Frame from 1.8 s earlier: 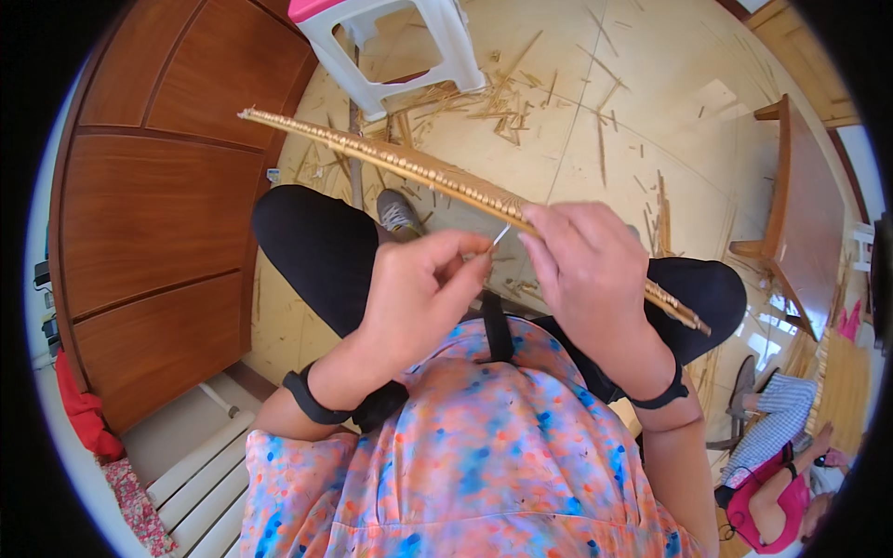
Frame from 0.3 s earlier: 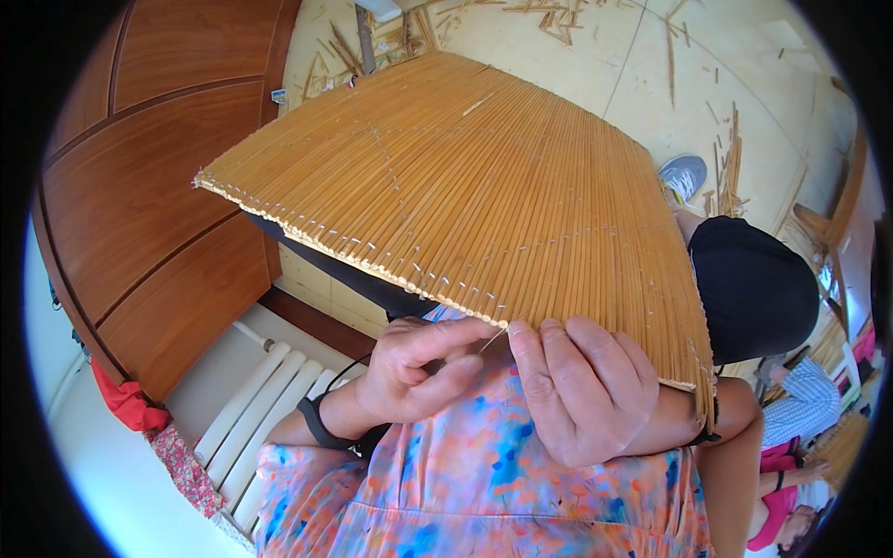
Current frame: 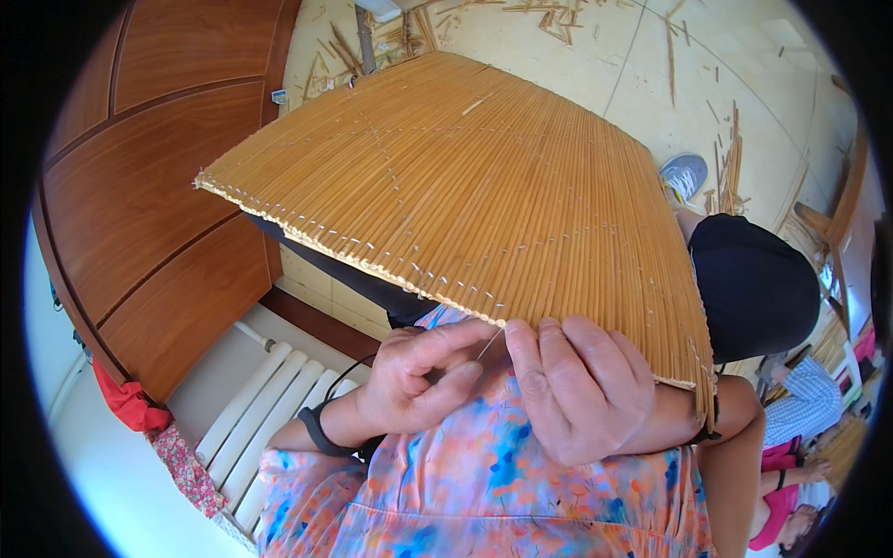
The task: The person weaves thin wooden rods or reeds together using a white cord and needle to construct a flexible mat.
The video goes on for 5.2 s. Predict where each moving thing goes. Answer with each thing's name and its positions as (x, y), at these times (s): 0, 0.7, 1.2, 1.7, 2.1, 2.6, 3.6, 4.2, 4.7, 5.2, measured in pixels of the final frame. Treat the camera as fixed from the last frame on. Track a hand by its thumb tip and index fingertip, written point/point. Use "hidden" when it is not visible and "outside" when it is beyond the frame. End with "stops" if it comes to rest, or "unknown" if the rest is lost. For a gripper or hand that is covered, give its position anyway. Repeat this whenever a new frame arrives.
woven reed mat: (488, 202) (492, 200) (488, 194) (472, 122) (516, 47) (511, 23) hidden (509, 22) (509, 28) (469, 112)
metal needle with white cord: (488, 345) (492, 334) (495, 340) (536, 231) (612, 74) (639, 51) (645, 47) (645, 51) (635, 64) (548, 179)
left hand: (471, 367)/(492, 325) (489, 357)/(491, 327) (476, 368)/(500, 316) (495, 283)/(508, 268) (555, 140)/(569, 111) (608, 102)/(616, 75) (620, 91)/(631, 70) (619, 101)/(629, 80) (607, 112)/(615, 86) (508, 237)/(518, 216)
right hand: (533, 363)/(526, 323) (524, 351)/(535, 325) (560, 350)/(545, 308) (633, 230)/(630, 186) (710, 91)/(704, 46) (709, 73)/(703, 33) unknown

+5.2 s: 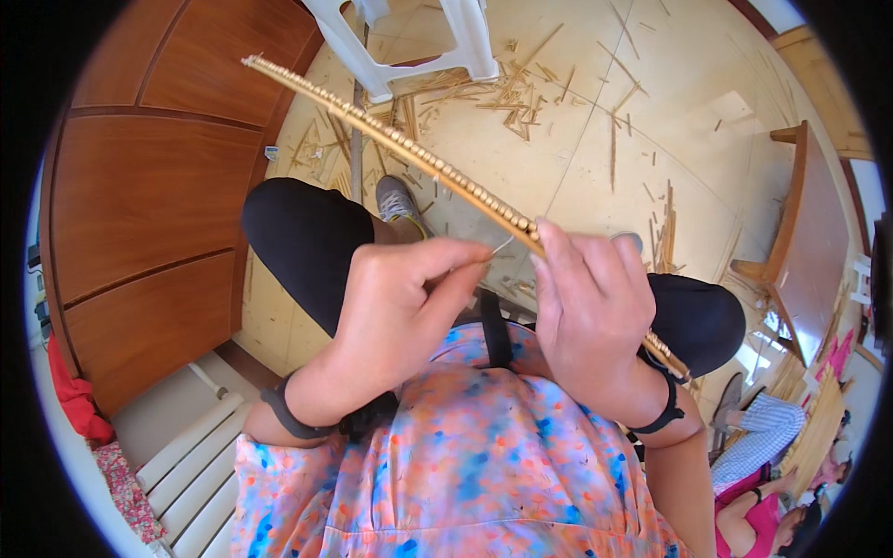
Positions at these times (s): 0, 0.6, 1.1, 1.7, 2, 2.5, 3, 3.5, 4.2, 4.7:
woven reed mat: (453, 179) (455, 225) (455, 237) (452, 235) (450, 235) (446, 256) (330, 416) (216, 230) (430, 27) (438, 50)
metal needle with white cord: (500, 247) (436, 355) (426, 405) (434, 399) (450, 378) (485, 375) (485, 375) hidden hidden hidden
left hand: (472, 266)/(480, 253) (422, 353)/(451, 320) (420, 374)/(432, 362) (434, 366)/(439, 351) (436, 361)/(446, 344) (366, 270)/(424, 277) (273, 424)/(357, 402) (226, 306)/(260, 240) (368, 154)/(396, 119) (394, 175)/(413, 134)
right hand: (553, 264)/(548, 224) (508, 355)/(492, 304) (501, 371)/(491, 330) (499, 370)/(492, 330) (518, 359)/(509, 320) (544, 368)/(537, 335) (541, 537)/(535, 539) (525, 427)/(476, 442) (536, 209)/(520, 187) (508, 185)/(493, 205)

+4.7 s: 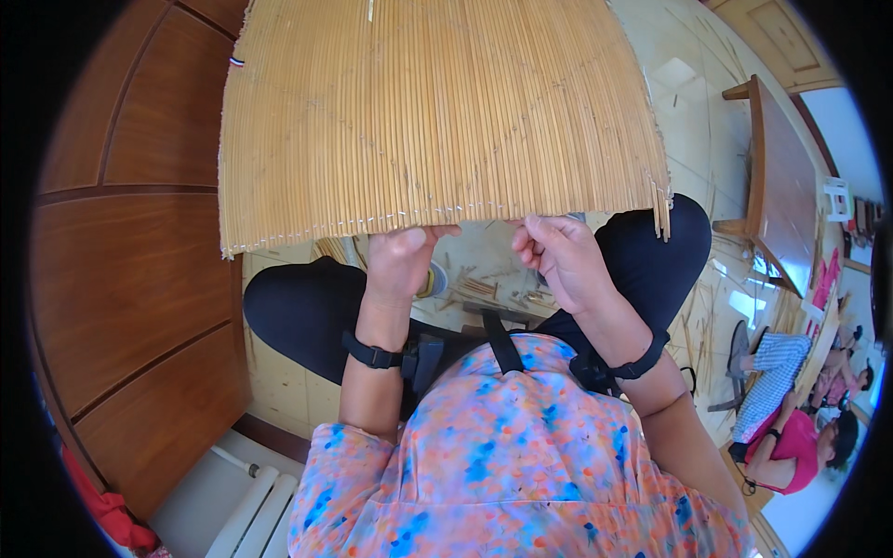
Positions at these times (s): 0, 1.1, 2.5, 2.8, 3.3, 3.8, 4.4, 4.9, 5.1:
left hand: (415, 229)/(422, 182) (492, 232)/(491, 207) (490, 235)/(494, 222) (490, 231)/(492, 221) (489, 229)/(486, 214) (480, 236)/(483, 220) (485, 231)/(478, 208) (487, 238)/(492, 231) (487, 235)/(493, 230)
right hand: (528, 219)/(516, 239) (515, 223)/(519, 215) (507, 219)/(520, 227) (506, 219)/(520, 228) (505, 216)/(520, 227) stops

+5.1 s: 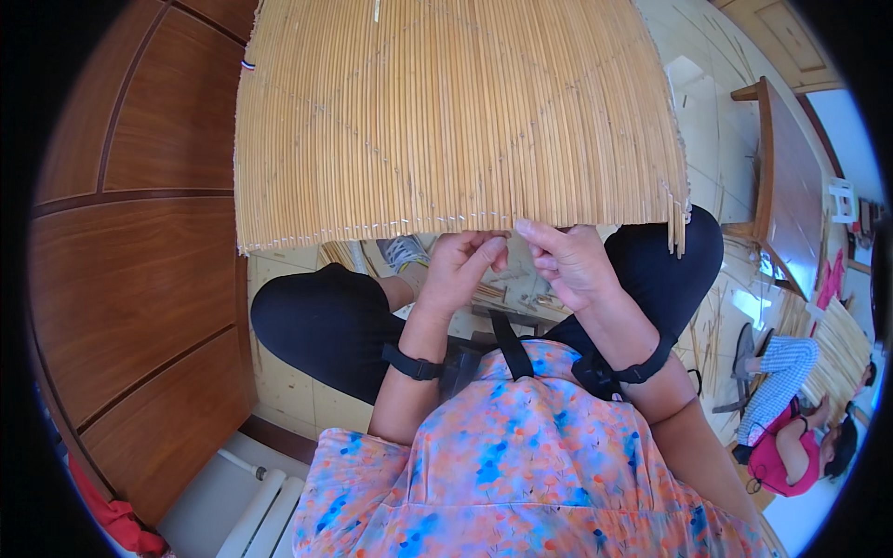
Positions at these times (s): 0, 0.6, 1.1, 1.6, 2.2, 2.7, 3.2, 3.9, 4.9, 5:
woven reed mat: (452, 91) (449, 91) (449, 85) (467, 76) (476, 83) (480, 84) (482, 85) (472, 101) (481, 107) (483, 107)
metal needle with white cord: hidden hidden (520, 209) hidden hidden (518, 194) outside (472, 161) (501, 224) (501, 224)
left hand: (499, 243)/(505, 238) (498, 241)/(504, 233) (503, 226)/(508, 219) (441, 230)/(440, 212) (511, 209)/(511, 202) (514, 195)/(514, 191) outside/(516, 6) (468, 183)/(481, 170) (463, 239)/(476, 228) (462, 239)/(475, 228)
right hand: (520, 223)/(530, 230) (519, 223)/(530, 226) (517, 222)/(524, 225) (506, 211)/(515, 214) (503, 221)/(508, 213) (503, 217)/(509, 211) (498, 220)/(506, 220) (497, 236)/(500, 220) (507, 233)/(506, 220) (508, 233)/(508, 220)

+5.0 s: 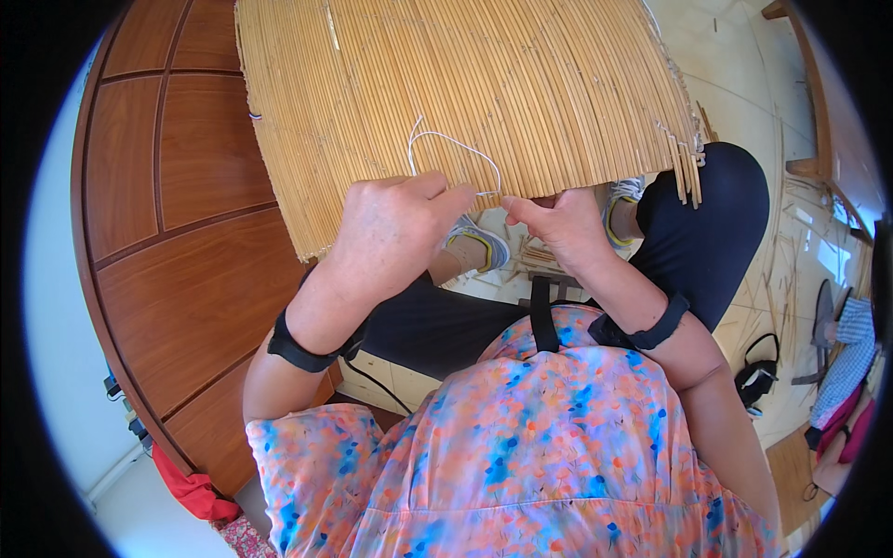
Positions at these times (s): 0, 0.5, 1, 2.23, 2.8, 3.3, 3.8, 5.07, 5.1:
woven reed mat: (446, 84) (448, 84) (450, 83) (452, 84) (459, 83) (459, 82) (458, 79) (336, 72) (323, 72)
left hand: (444, 216)/(454, 203) (445, 217)/(454, 204) (446, 219)/(450, 208) (482, 222)/(481, 219) (488, 218)/(487, 214) (506, 221)/(499, 212) (486, 199)/(489, 188) (476, 174)/(486, 157) (467, 171)/(480, 152)
right hand: (503, 200)/(505, 186) (503, 201)/(506, 186) (504, 203)/(506, 185) (507, 204)/(508, 207) (508, 202)/(504, 214) (508, 200)/(506, 222) (503, 197)/(503, 211) (471, 135)/(466, 170) (464, 128)/(459, 167)

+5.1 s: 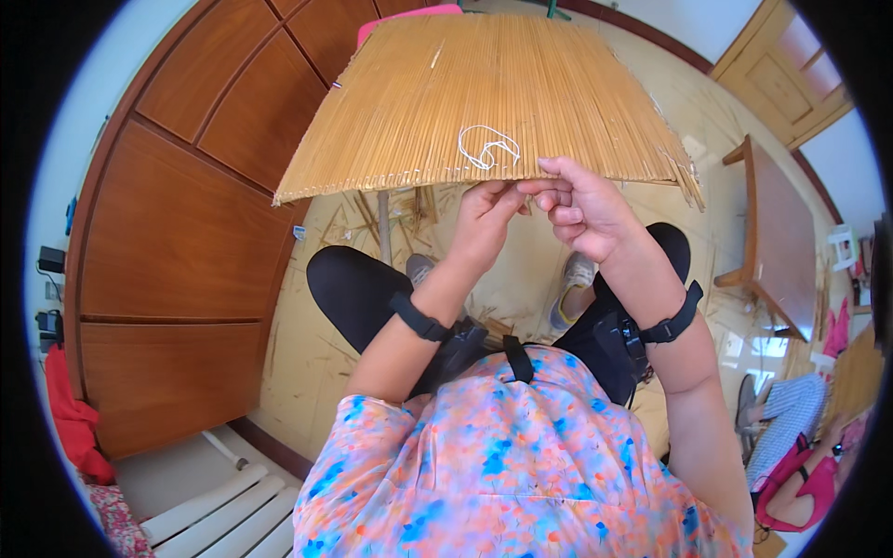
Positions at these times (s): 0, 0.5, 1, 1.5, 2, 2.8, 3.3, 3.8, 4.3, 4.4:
woven reed mat: (486, 95) (437, 67) (431, 48) (465, 86) (485, 107) (494, 108) (483, 101) (474, 100) (470, 82) (451, 78)
metal needle with white cord: hidden hidden (423, 179) (392, 246) (468, 306) hidden hidden (477, 241) (481, 174) (474, 163)
left hand: (523, 193)/(529, 188) (530, 147)/(537, 152) (431, 207)/(432, 204) (353, 240)/(383, 231) (463, 297)/(468, 297) (481, 298)/(482, 293) (473, 286)/(475, 282) (458, 241)/(458, 237) (474, 175)/(472, 172) (465, 164)/(463, 160)
right hand: (543, 162)/(528, 184) (550, 109)/(536, 137) (565, 83)/(546, 113) (547, 157)/(524, 188) (549, 187)/(525, 214) (553, 186)/(535, 211) (552, 179)/(534, 198) (559, 180)/(541, 197) (576, 182)/(571, 173) (584, 173)/(595, 160)

